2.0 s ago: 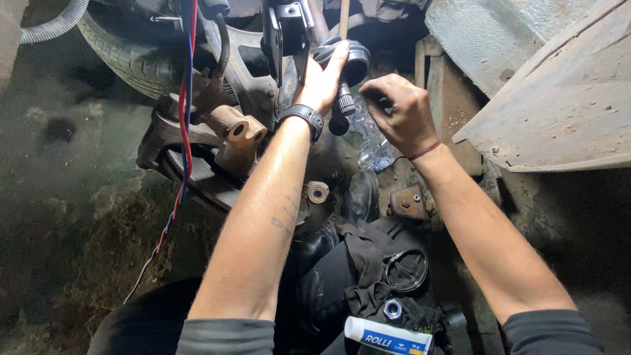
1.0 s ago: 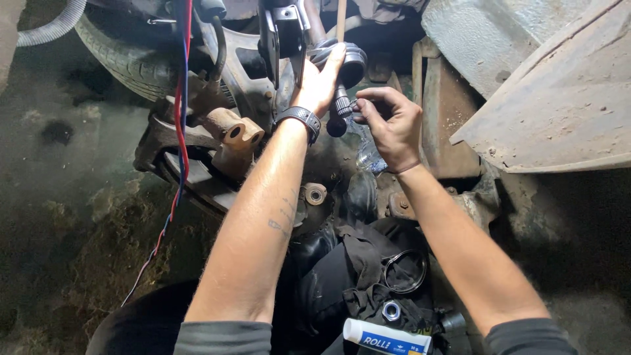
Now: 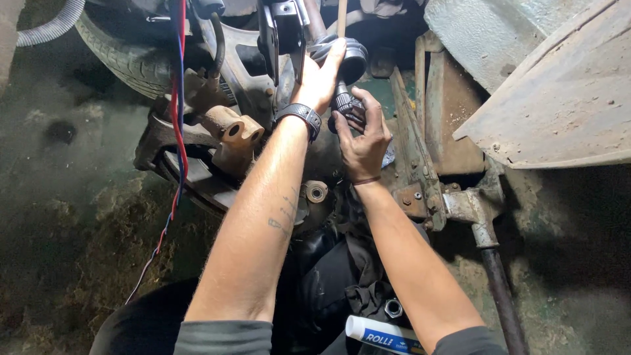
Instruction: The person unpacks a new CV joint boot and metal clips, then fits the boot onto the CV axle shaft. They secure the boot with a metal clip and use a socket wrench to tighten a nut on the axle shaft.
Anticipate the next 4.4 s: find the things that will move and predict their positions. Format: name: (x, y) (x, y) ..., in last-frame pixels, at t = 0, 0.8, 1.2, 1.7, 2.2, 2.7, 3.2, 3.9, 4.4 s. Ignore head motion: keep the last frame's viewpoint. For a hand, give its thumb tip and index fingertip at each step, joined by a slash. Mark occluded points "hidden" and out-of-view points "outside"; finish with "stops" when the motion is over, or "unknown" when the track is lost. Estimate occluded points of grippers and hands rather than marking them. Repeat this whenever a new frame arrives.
axle shaft with black rubber boot: (344, 57) (346, 54) (349, 52) (341, 59) (341, 55) (337, 56) (336, 56) (335, 53) (332, 51)
left hand: (342, 46)/(330, 41) (344, 41)/(325, 45) (347, 41)/(334, 44) (340, 48)/(328, 43) (337, 42)/(319, 40) (333, 43)/(311, 41) (333, 44)/(317, 39) (332, 41)/(313, 37) (330, 40)/(315, 28)
right hand: (335, 116)/(356, 89) (337, 111)/(357, 88) (340, 110)/(354, 90) (351, 122)/(349, 101) (351, 123)/(346, 113) (356, 141)/(361, 127) (339, 96)/(336, 109) (346, 93)/(330, 105) (344, 93)/(328, 104)

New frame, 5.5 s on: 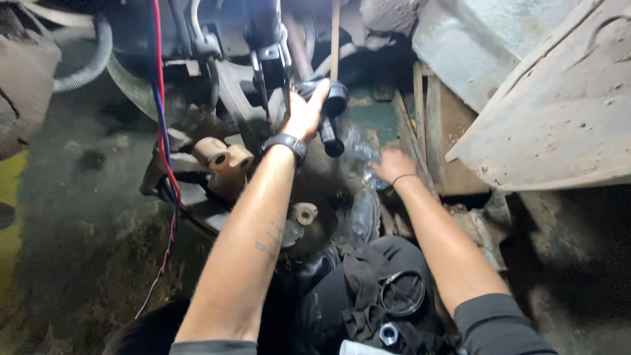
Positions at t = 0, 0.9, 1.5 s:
axle shaft with black rubber boot: (323, 96) (304, 116) (304, 116)
clear plastic packaging bag: (365, 158) (394, 151) (383, 278)
left hand: (335, 78)/(307, 84) (391, 187)/(337, 136) (293, 296)/(318, 263)
right hand: (372, 166)/(384, 160) (400, 156)/(405, 158) (428, 291)/(424, 269)

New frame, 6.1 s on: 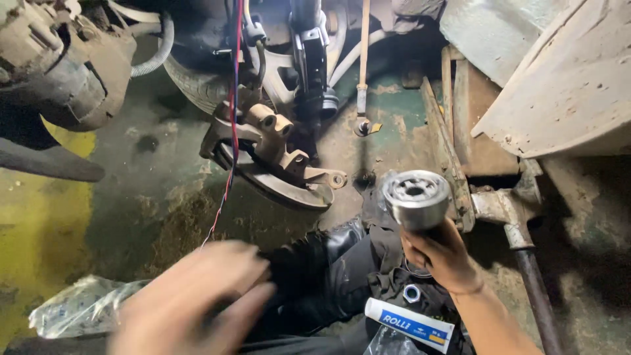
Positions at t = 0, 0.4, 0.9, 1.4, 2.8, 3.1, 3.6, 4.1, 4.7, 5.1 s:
axle shaft with black rubber boot: (325, 101) (316, 104) (339, 83) (339, 87) (335, 85) (335, 89) (338, 91) (336, 88) (339, 84) (335, 91)
steel outer CV joint: (417, 202) (393, 181) (383, 163) (362, 145) (358, 135) (356, 136) (357, 135) (354, 130) (359, 125) (353, 128)
left hand: (308, 262)/(300, 233) (338, 129)/(315, 129) (357, 101)/(342, 121) (350, 104)/(337, 124) (350, 108)/(336, 125) (349, 114)/(340, 121) (343, 110)/(340, 120) (341, 107)/(337, 124) (345, 101)/(342, 118) (377, 114)/(348, 121)
right hand: (409, 237)/(401, 205) (386, 201)/(396, 207) (382, 187)/(385, 183) (372, 154)/(366, 165) (345, 150)/(360, 140) (354, 148)/(362, 138) (361, 138)/(356, 143) (365, 131)/(358, 144) (370, 125)/(361, 136) (368, 127)/(361, 136)

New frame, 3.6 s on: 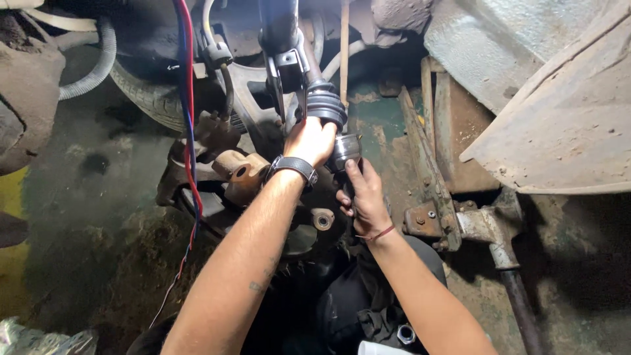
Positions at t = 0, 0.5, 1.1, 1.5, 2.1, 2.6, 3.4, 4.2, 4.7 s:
steel outer CV joint: (345, 153) (341, 146) (348, 142) (341, 145) (341, 137) (341, 139) (346, 142) stops
silver hex axle nut: (406, 334) (406, 334) (406, 334) (406, 334) (406, 334) (406, 334) (420, 332) (368, 207) (368, 209)
left hand: (330, 126)/(325, 134) (328, 122)/(322, 138) (332, 116)/(328, 132) (370, 136)/(335, 137) (374, 141)/(333, 127) (359, 137)/(338, 127) (367, 139)/(342, 130) (380, 144)/(341, 133) (380, 145)/(341, 135)
right hand: (350, 156)/(344, 161) (354, 148)/(346, 161) (360, 143)/(350, 153) (357, 144)/(349, 152) (473, 224)/(458, 203) (524, 327)/(511, 331) (418, 346)/(414, 319) (358, 210)/(377, 205) (383, 201)/(365, 212)

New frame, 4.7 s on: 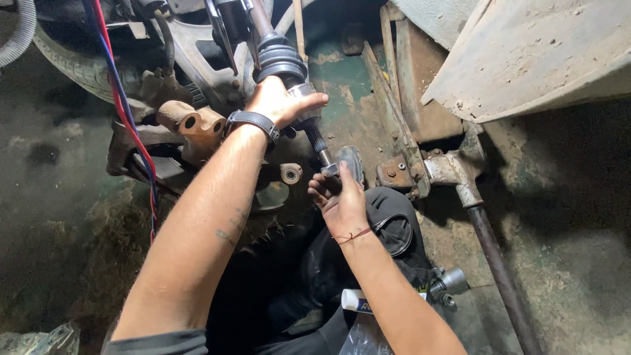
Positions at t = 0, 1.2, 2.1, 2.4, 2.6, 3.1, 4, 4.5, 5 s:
axle shaft with black rubber boot: (280, 61) (284, 64) (284, 63) (283, 63) (283, 61) (278, 62) (279, 60) (288, 72) (283, 71)
steel outer CV joint: (303, 103) (306, 104) (307, 105) (306, 103) (307, 102) (302, 103) (303, 102) (313, 110) (298, 115)
right hand: (346, 162)/(330, 174) (330, 170)/(333, 172) (330, 171)/(337, 172) (327, 169)/(337, 171) (347, 161)/(328, 176) (338, 172)/(305, 188) (299, 166)/(299, 151) (261, 154)/(257, 147) (333, 179)/(328, 172)

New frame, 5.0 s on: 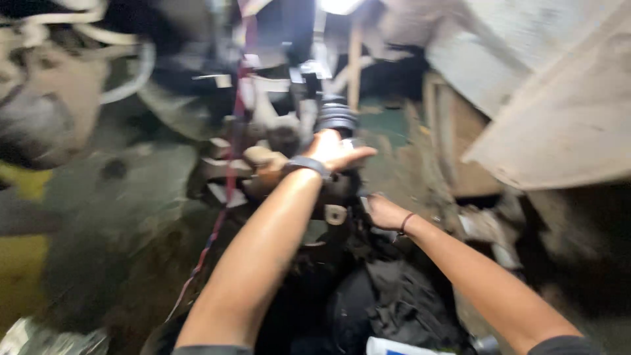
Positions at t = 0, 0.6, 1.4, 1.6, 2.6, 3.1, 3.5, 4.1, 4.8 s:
steel outer CV joint: (344, 155) (353, 155) (355, 156) (355, 156) (354, 156) (355, 154) (357, 159) stops
silver hex axle nut: (366, 203) (371, 219) stops
right hand: (363, 216)/(359, 209) (365, 225)/(377, 212) (384, 215)/(356, 219) (382, 216)/(353, 224) (396, 215)/(360, 230) (390, 219)/(351, 231) (408, 211)/(372, 219) (399, 213)/(360, 223) (377, 204)/(358, 223)

